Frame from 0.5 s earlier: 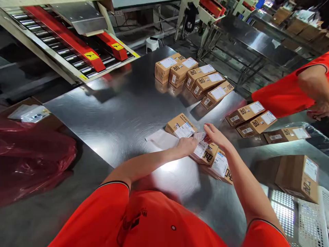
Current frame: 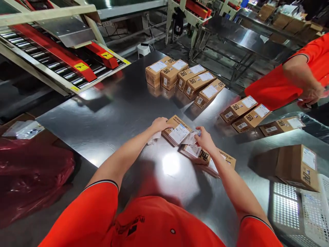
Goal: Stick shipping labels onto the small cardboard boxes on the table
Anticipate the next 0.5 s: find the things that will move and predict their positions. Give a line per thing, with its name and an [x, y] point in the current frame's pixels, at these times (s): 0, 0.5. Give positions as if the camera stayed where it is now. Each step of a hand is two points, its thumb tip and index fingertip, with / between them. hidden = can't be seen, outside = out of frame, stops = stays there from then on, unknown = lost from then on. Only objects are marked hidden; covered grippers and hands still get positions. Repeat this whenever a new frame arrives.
small flat cardboard box with label: [176, 131] [194, 145]
small flat cardboard box with label: [195, 151] [225, 160]
small flat cardboard box with label: [220, 163] [244, 175]
left hand: [174, 125]/[168, 122] [191, 142]/[184, 139]
right hand: [197, 136]/[195, 129] [235, 176]/[241, 168]

